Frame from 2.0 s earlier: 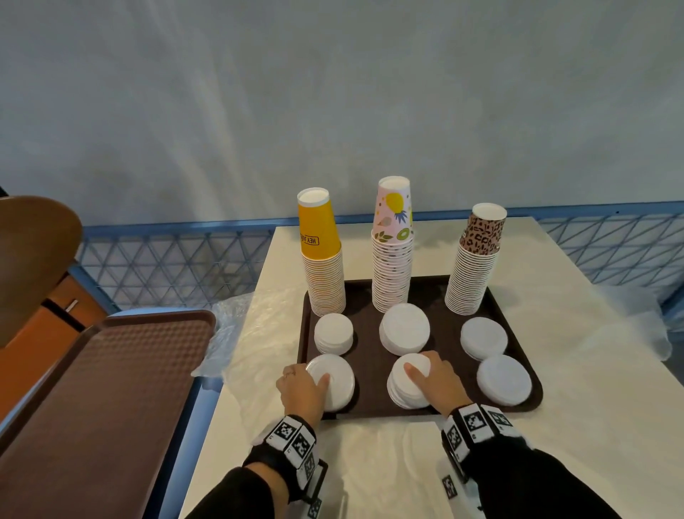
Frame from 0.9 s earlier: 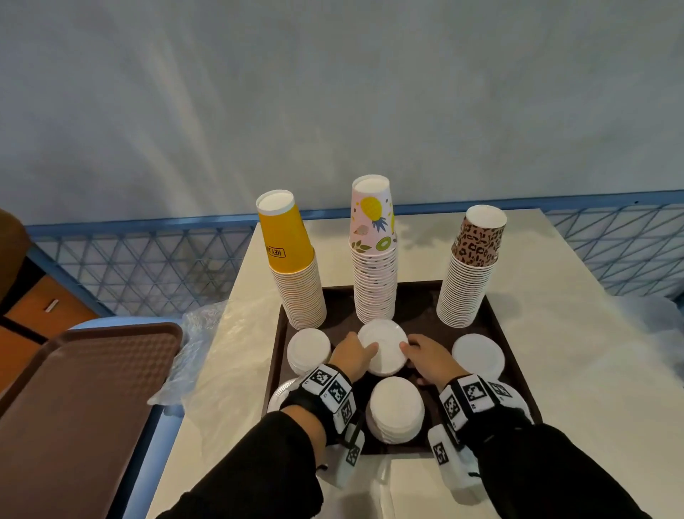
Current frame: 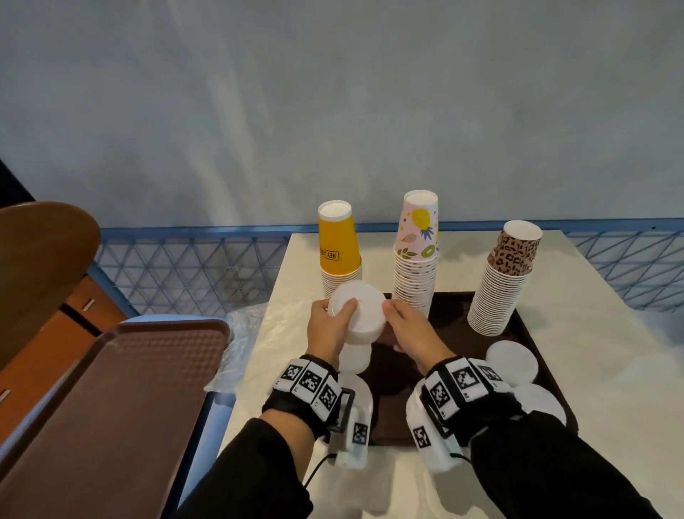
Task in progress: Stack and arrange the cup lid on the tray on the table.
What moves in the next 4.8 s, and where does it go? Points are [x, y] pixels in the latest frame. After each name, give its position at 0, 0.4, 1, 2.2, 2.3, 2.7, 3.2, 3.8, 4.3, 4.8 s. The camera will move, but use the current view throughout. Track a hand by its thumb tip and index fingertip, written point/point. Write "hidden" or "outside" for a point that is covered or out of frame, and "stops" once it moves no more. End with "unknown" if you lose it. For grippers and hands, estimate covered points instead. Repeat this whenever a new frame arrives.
stack of large translucent lids: [358, 310] [302, 320] [346, 343] stops
stack of small white lids: [356, 356] [344, 354] [409, 351] [418, 349] stops
stack of wide translucent lids: [358, 394] [358, 394] [358, 394] [358, 394] [358, 394] [358, 394] [358, 394] [342, 405] stops
taller stack of white lids: [471, 400] [471, 400] [471, 400] [471, 400] [471, 400] [471, 400] [471, 400] [471, 400] [471, 400] [457, 405]
left hand: [351, 299]/[332, 299] [296, 310]/[284, 310] [346, 329]/[330, 332] [330, 334]/[334, 319] [331, 331]/[336, 321] [336, 331]/[333, 333] [338, 327]/[333, 331] [330, 379]/[332, 371] [328, 376]/[330, 371] [445, 396]/[430, 365]
right hand: [383, 302]/[375, 302] [333, 341]/[331, 326] [400, 351]/[400, 327] [363, 341]/[366, 335] [364, 340]/[366, 338] [361, 335]/[367, 333] [362, 333]/[364, 336] [356, 388]/[358, 383] [362, 384]/[367, 393] [469, 412]/[473, 362]

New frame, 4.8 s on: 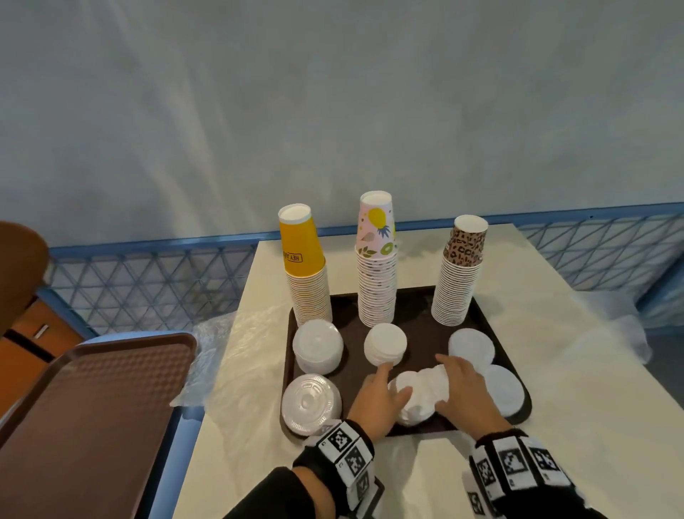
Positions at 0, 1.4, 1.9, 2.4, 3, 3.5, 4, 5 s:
taller stack of white lids: [421, 393] [411, 396] [409, 385] stops
stack of small translucent lids: [471, 348] [471, 348] [471, 348] [471, 348] [469, 337] [466, 335] [467, 333] [481, 333]
leopard-print paper cup stack: [458, 272] [458, 272] [458, 272] [458, 272] [458, 272] [460, 263] [471, 254] [471, 254]
left hand: [409, 385]/[395, 358] [408, 390]/[396, 370] [387, 327]/[370, 327] [453, 320]/[432, 308] [473, 321]/[452, 325] [464, 329]/[440, 326] [465, 333]/[442, 327] [552, 424]/[528, 398]
right hand: [433, 399]/[435, 351] [419, 398]/[419, 384] [408, 333]/[408, 338] [473, 312]/[476, 314] [474, 330]/[476, 329] [444, 283]/[463, 252] [456, 291]/[475, 266] [537, 356]/[528, 323]

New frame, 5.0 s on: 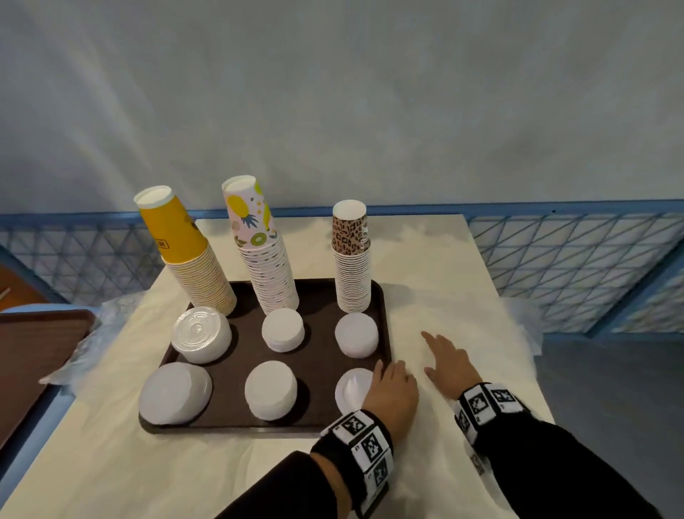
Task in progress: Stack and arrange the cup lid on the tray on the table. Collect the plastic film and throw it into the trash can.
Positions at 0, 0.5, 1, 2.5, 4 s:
clear plastic film: [476, 332] [475, 378] [427, 295] [369, 330] [73, 354]
left hand: [408, 436]/[398, 405] [403, 400]/[396, 413] [453, 352]/[450, 319] [369, 366]/[363, 344] outside
right hand: [424, 362]/[426, 325] [436, 352]/[434, 365] [450, 358]/[440, 355] [356, 376]/[335, 370] [137, 336]/[132, 329]

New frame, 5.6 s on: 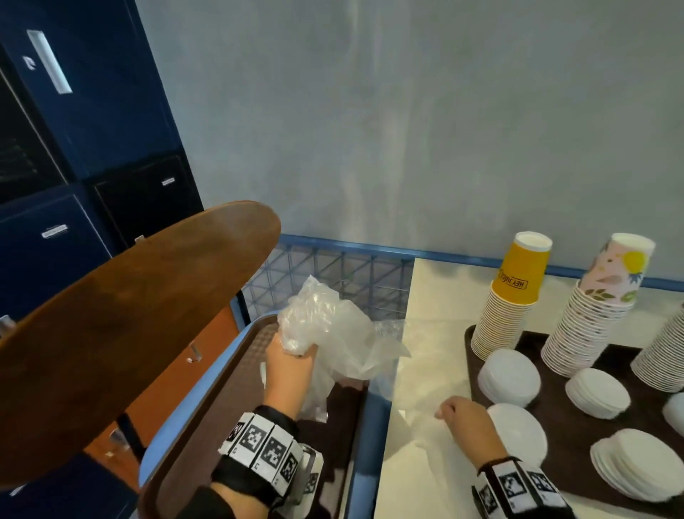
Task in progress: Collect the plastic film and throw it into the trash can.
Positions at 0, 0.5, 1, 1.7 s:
clear plastic film: [331, 326] [344, 326] [344, 301] [318, 305]
clear plastic film: [433, 428] [424, 384] [370, 343] [364, 339]
left hand: [314, 336]/[311, 319] [335, 328]/[333, 311] [364, 334]/[352, 308] [309, 314]/[308, 300]
right hand: [443, 413]/[438, 413] [463, 293]/[446, 301] [354, 295]/[350, 314] [433, 362]/[428, 351]

